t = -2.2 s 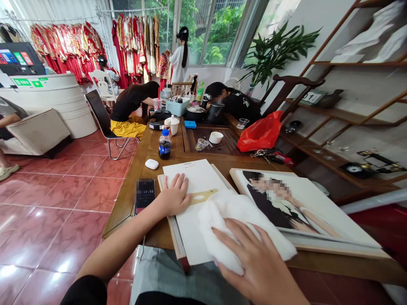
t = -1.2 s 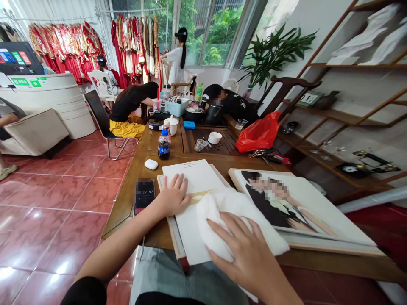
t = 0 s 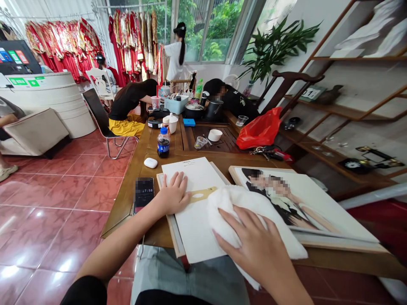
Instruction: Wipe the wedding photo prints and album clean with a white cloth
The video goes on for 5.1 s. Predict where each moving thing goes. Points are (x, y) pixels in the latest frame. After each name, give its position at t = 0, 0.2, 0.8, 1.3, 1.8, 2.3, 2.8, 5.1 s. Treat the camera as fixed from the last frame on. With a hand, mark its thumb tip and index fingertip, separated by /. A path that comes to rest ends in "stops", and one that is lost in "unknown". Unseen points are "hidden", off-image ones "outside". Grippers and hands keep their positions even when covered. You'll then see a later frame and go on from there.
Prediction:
white cloth: (251, 220) (238, 222) (253, 220) (211, 227) (256, 208) (294, 192) (299, 196) (299, 196)
dark photo plaque with white back and stand: (201, 206) (198, 206) (201, 206) (199, 182) (203, 205) (210, 201) (206, 204) (230, 181)
left hand: (190, 193)/(188, 179) (190, 193)/(188, 179) (190, 193)/(187, 179) (189, 193)/(187, 178) (189, 190)/(189, 177) (232, 261)/(231, 230) (224, 250)/(232, 231) (202, 245)/(210, 224)
right hand: (219, 230)/(217, 212) (210, 238)/(206, 218) (222, 228)/(220, 211) (189, 273)/(187, 236) unknown

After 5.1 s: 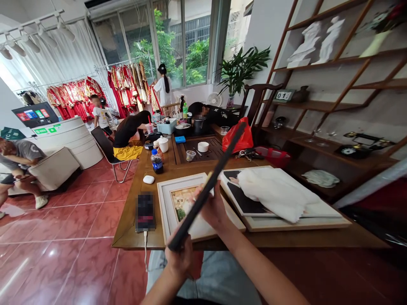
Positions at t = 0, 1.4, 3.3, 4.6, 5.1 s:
white cloth: (275, 191) (275, 191) (275, 191) (275, 191) (279, 181)
dark photo plaque with white back and stand: (209, 185) (194, 204) (195, 229) stops
white couple portrait print: (270, 193) (270, 193) (270, 193) (265, 189) (271, 183)
left hand: (190, 239)/(194, 221) (202, 234)/(214, 244) unknown
right hand: (195, 183)/(186, 182) (197, 186)/(200, 183) (314, 187)/(310, 194) (310, 192)/(311, 196) (326, 188)/(326, 191)

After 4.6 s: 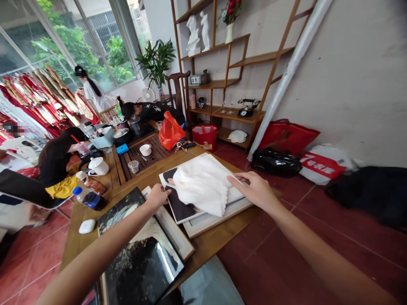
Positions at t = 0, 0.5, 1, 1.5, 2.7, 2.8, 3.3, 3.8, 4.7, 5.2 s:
white cloth: (202, 183) (205, 179) (181, 194) (134, 236) (134, 249) (134, 249) (143, 230) (166, 228) (163, 234) (150, 241)
white couple portrait print: (200, 186) (201, 183) (176, 202) (134, 245) (137, 250) (133, 253) (145, 242) (142, 245) stops
left hand: (175, 186)/(173, 187) (175, 182)/(169, 182) (134, 201)/(128, 196) (89, 262)/(92, 251) (102, 263)/(102, 251) (100, 259)/(99, 242) (118, 237)/(120, 221) (126, 239)/(123, 223) (125, 237)/(125, 222) (122, 240)/(124, 223)
right hand: (228, 178)/(231, 178) (235, 174)/(237, 173) (216, 181)/(220, 176) (161, 217)/(170, 210) (161, 231)/(167, 214) (150, 242)/(151, 217) (130, 271)/(119, 247) (162, 254)/(146, 235) (151, 266)/(146, 245) (140, 284)/(129, 258)

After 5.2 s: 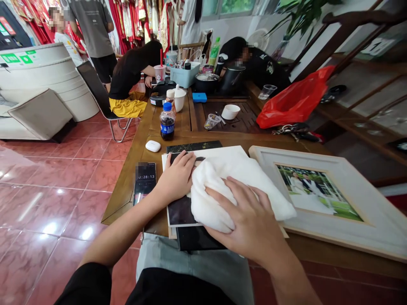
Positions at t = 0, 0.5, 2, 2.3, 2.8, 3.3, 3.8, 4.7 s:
white cloth: (232, 191) (227, 172) (222, 175) (233, 171) (240, 165) (238, 170) (239, 172) (232, 182)
left hand: (193, 171)/(197, 158) (194, 170)/(199, 160) (204, 203)/(198, 159) (204, 203)/(194, 158) (195, 185)/(194, 159) (198, 186)/(200, 169) (198, 186)/(200, 170) (192, 179)/(198, 164)
right hand: (208, 217)/(205, 191) (210, 190)/(204, 161) (223, 204)/(205, 177) (222, 194)/(211, 169) (227, 185)/(219, 161) (229, 191)/(219, 168) (230, 196)/(217, 172) (234, 210)/(213, 184)

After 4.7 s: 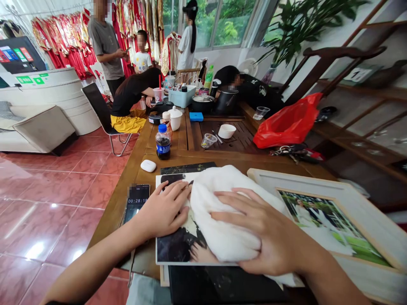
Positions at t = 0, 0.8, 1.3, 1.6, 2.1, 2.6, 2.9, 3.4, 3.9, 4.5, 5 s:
white cloth: (232, 213) (239, 203) (242, 203) (231, 220) (232, 219) (230, 218) (242, 205) (240, 206) (240, 212) (243, 204) (237, 215)
right hand: (235, 250)/(210, 216) (232, 232)/(217, 204) (233, 227)/(219, 202) (238, 257)/(212, 225) (239, 254)/(213, 222) (235, 254)/(210, 221) (235, 231)/(220, 203) (235, 238)/(218, 209) (239, 244)/(218, 213) (235, 235)/(220, 206) (239, 250)/(216, 218)

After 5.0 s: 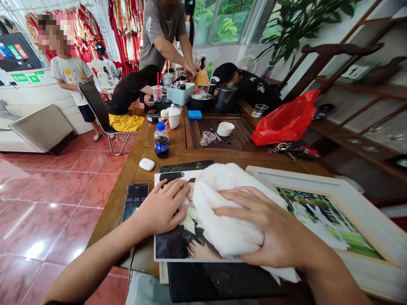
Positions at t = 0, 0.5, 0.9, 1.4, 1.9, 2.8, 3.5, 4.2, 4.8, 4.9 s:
white cloth: (235, 212) (230, 224) (235, 215) (240, 206) (241, 204) (229, 218) (234, 212) (241, 202) (239, 198) (239, 202)
right hand: (237, 246)/(214, 215) (246, 266)/(212, 231) (238, 251)/(215, 218) (232, 233)/(216, 206) (229, 229)/(218, 203) (236, 258)/(209, 225) (230, 245)/(211, 214) (221, 218)/(217, 191) (219, 214)/(217, 186) (219, 222)/(213, 192)

